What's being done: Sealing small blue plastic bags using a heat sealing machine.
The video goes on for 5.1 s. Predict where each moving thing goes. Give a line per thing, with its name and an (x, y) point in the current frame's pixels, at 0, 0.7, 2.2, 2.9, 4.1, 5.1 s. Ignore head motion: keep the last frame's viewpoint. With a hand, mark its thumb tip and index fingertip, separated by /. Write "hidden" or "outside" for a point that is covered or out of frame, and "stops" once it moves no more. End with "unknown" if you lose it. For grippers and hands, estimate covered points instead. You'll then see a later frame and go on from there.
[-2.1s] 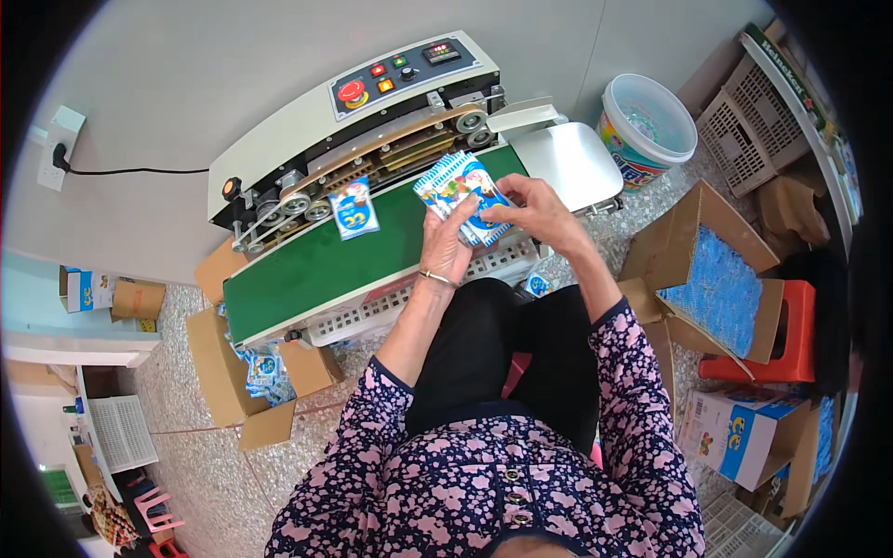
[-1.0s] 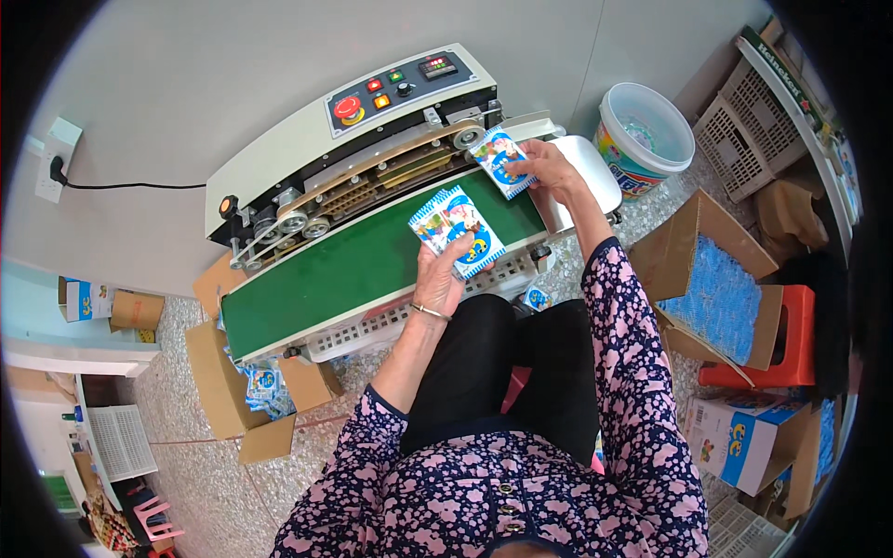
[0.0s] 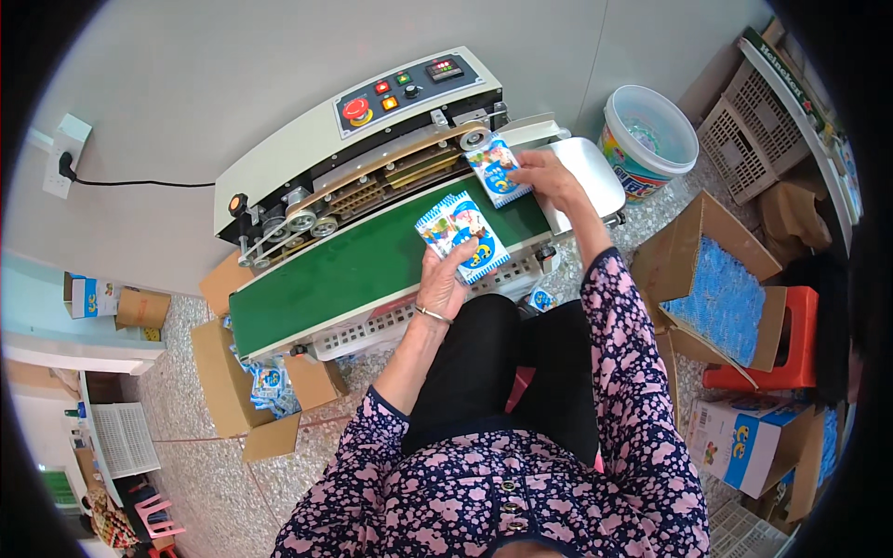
small stack of blue printed bags: (462, 237) (477, 241) (475, 216) (465, 233) (470, 236) (482, 245)
blue printed plastic bag: (498, 170) (553, 174) (386, 216) (386, 216) hidden hidden
blue printed plastic bag: hidden hidden (488, 217) (527, 161) (495, 165) (413, 201)
left hand: (474, 243)/(465, 221) (491, 248)/(483, 224) (490, 221)/(481, 200) (481, 235)/(473, 216) (485, 240)/(480, 223) (492, 249)/(489, 231)
right hand: (508, 175)/(506, 173) (558, 189)/(556, 185) (506, 228)/(511, 216) (537, 170)/(540, 174) (510, 166)/(520, 172) (522, 180)/(527, 189)

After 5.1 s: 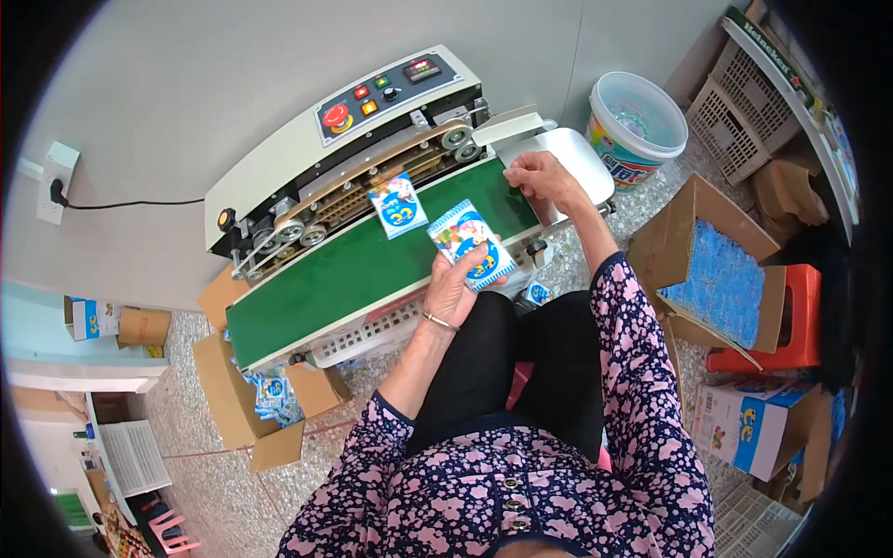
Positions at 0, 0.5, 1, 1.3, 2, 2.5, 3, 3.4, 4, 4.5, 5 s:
small stack of blue printed bags: (470, 244) (466, 221) (454, 214) (454, 215) (446, 225) (447, 242) (454, 240) (460, 218) (465, 216) (467, 219) (459, 214)
blue printed plastic bag: hidden (473, 224) (496, 202) (497, 204) (511, 178) (498, 155) (454, 179) (380, 214) (380, 214) (380, 214) hidden
blue printed plastic bag: hidden hidden hidden hidden hidden hidden hidden hidden (487, 216) (506, 204) (497, 211)
left hand: (480, 247)/(476, 229) (475, 226)/(471, 205) (476, 219)/(463, 198) (484, 219)/(471, 200) (467, 222)/(455, 212) (466, 242)/(461, 232) (470, 240)/(466, 228) (454, 214)/(463, 201) (478, 221)/(483, 204) (480, 220)/(481, 207) (486, 213)/(471, 200)
right hand: (508, 175)/(514, 184) (487, 232)/(493, 227) (508, 217)/(508, 213) (506, 220)/(500, 213) (520, 187)/(515, 192) (504, 158)/(508, 162) (474, 165)/(486, 171) (490, 220)/(497, 215) (489, 227)/(494, 223) (511, 208)/(509, 214) (505, 220)/(503, 219)

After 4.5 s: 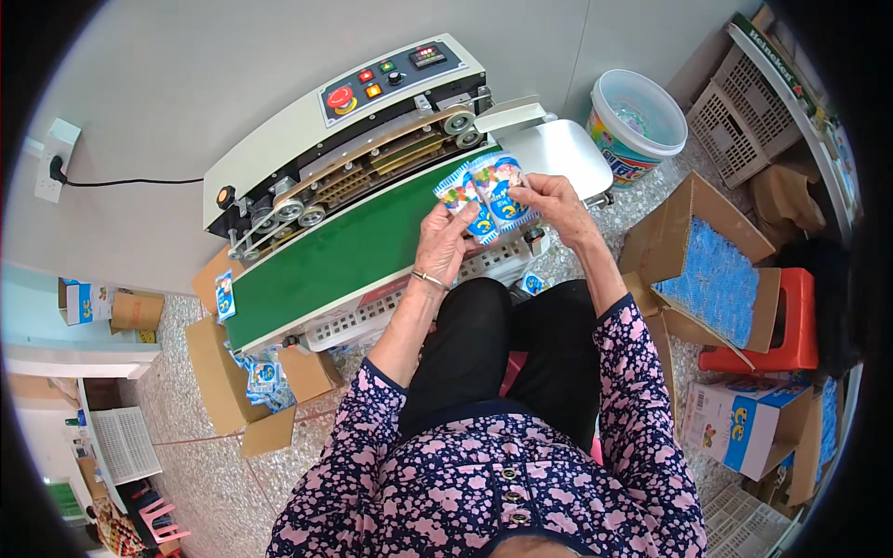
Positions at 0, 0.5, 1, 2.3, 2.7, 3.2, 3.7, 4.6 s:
blue printed plastic bag: (502, 190) (493, 197) (500, 140) (298, 240) (298, 240) hidden hidden hidden
blue printed plastic bag: hidden hidden (438, 225) (512, 149) (494, 141) (435, 168) (331, 219) (331, 219)
left hand: (476, 204)/(477, 192) (483, 198)/(468, 185) (451, 221)/(435, 207) (466, 207)/(463, 191) (483, 247)/(481, 224) (501, 256)/(495, 233) (474, 321)/(480, 316) (307, 315)/(300, 307)
right hand: (507, 195)/(505, 201) (501, 206)/(499, 206) (504, 141)/(505, 146) (511, 158)/(510, 163) (495, 153)/(498, 152) (466, 159)/(470, 160) (622, 232)/(619, 244) (666, 271)/(660, 280)

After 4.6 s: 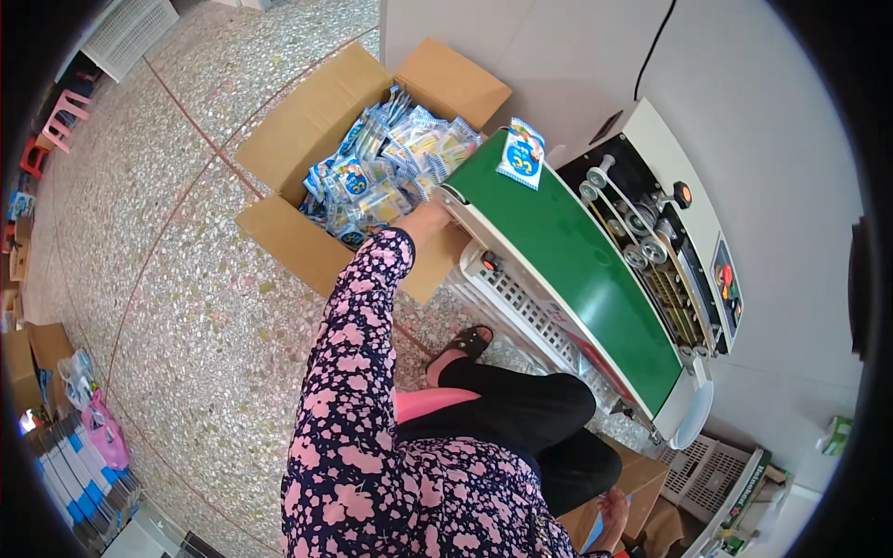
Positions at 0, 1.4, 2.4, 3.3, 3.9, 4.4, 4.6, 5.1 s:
thick stack of blue printed bags: hidden hidden hidden hidden (450, 498) (452, 502) (460, 507) (531, 542)
left hand: (455, 212)/(457, 198) (353, 213)/(363, 184) (575, 440)/(582, 441) (565, 444)/(573, 445) (577, 451)/(586, 454) (591, 494)/(601, 502) (582, 507)/(592, 512) (554, 532)/(541, 515)
right hand: (617, 489)/(611, 489) (573, 516)/(573, 519) (464, 508)/(473, 505) (463, 480)/(460, 493) (456, 489)/(457, 495) (459, 504)/(460, 503) (466, 508)/(470, 507) (538, 546)/(545, 541)

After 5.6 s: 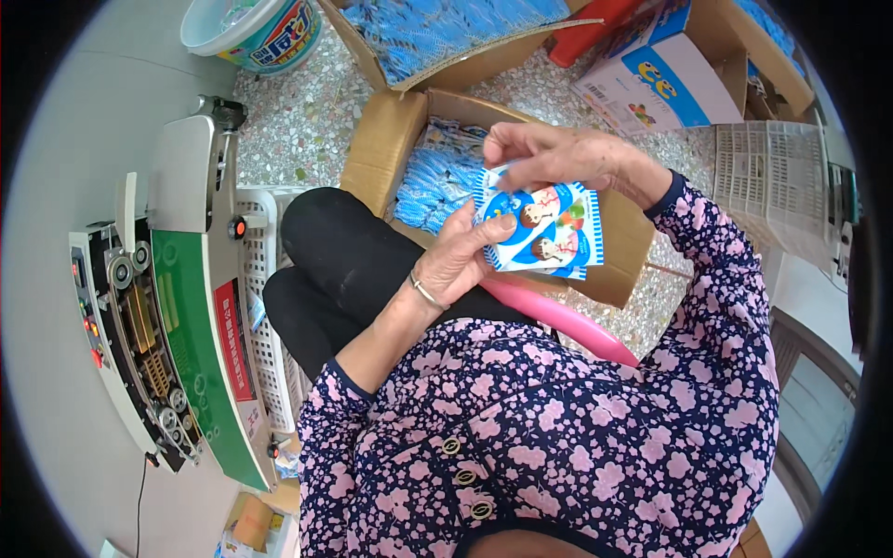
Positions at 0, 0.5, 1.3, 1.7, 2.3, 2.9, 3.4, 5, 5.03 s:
thick stack of blue printed bags: (539, 226) (360, 164) (268, 226) (249, 233) (191, 230) (168, 231) (168, 157) (181, 147) (182, 145)
left hand: (511, 219)/(515, 187) (330, 210)/(331, 142) (275, 258)/(252, 206) (261, 249)/(245, 217) (206, 235)/(187, 216) (185, 220)/(170, 208) (193, 152)/(167, 144) (203, 156)/(172, 140) (203, 157)/(173, 140)
right hand: (496, 187)/(500, 171) (492, 137)/(396, 78) (288, 257)/(266, 214) (290, 251)/(262, 210) (222, 216)/(211, 197) (206, 223)/(189, 186) (208, 165)/(187, 141) (209, 147)/(204, 127) (209, 147)/(204, 129)

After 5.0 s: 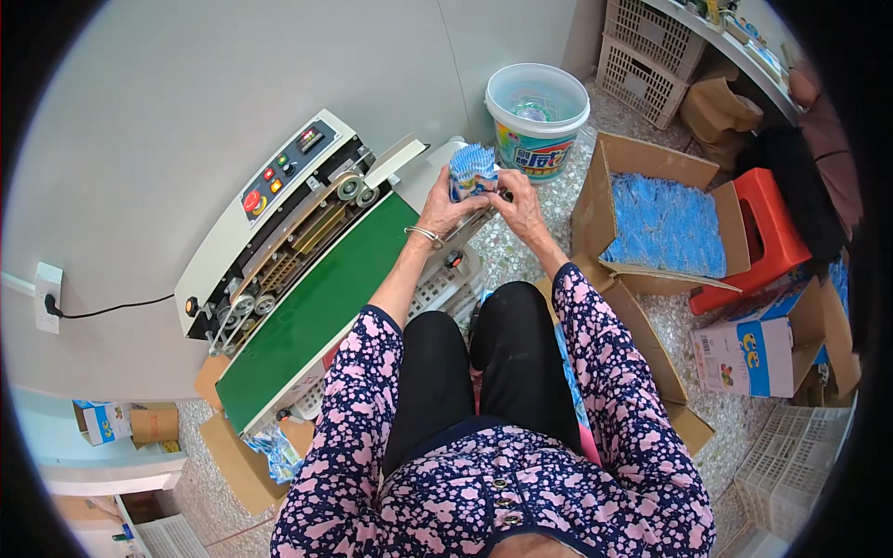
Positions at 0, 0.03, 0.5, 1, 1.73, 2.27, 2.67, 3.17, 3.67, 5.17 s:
thick stack of blue printed bags: (473, 173) (475, 173) (462, 171) (458, 172) (454, 169) (444, 176) (430, 193) (447, 313) (446, 315) (371, 257)
blue printed plastic bag: hidden hidden hidden (479, 195) (490, 162) (482, 167) (479, 159) (409, 181) (393, 187) (237, 352)
left hand: (489, 198)/(470, 161) (489, 198)/(471, 162) (464, 175)/(463, 166) (467, 175)/(471, 171) (481, 183)/(466, 161) (472, 184)/(460, 166) (458, 196)/(442, 184) (470, 323)/(462, 308) (473, 330)/(461, 310) (391, 265)/(384, 248)
right hand: (487, 194)/(494, 178) (488, 194)/(493, 179) (484, 195)/(484, 187) (494, 201)/(487, 190) (499, 174)/(496, 168) (488, 183)/(484, 176) (490, 173)/(485, 161) (420, 188)/(422, 174) (404, 192)/(410, 177) (400, 275)/(399, 247)

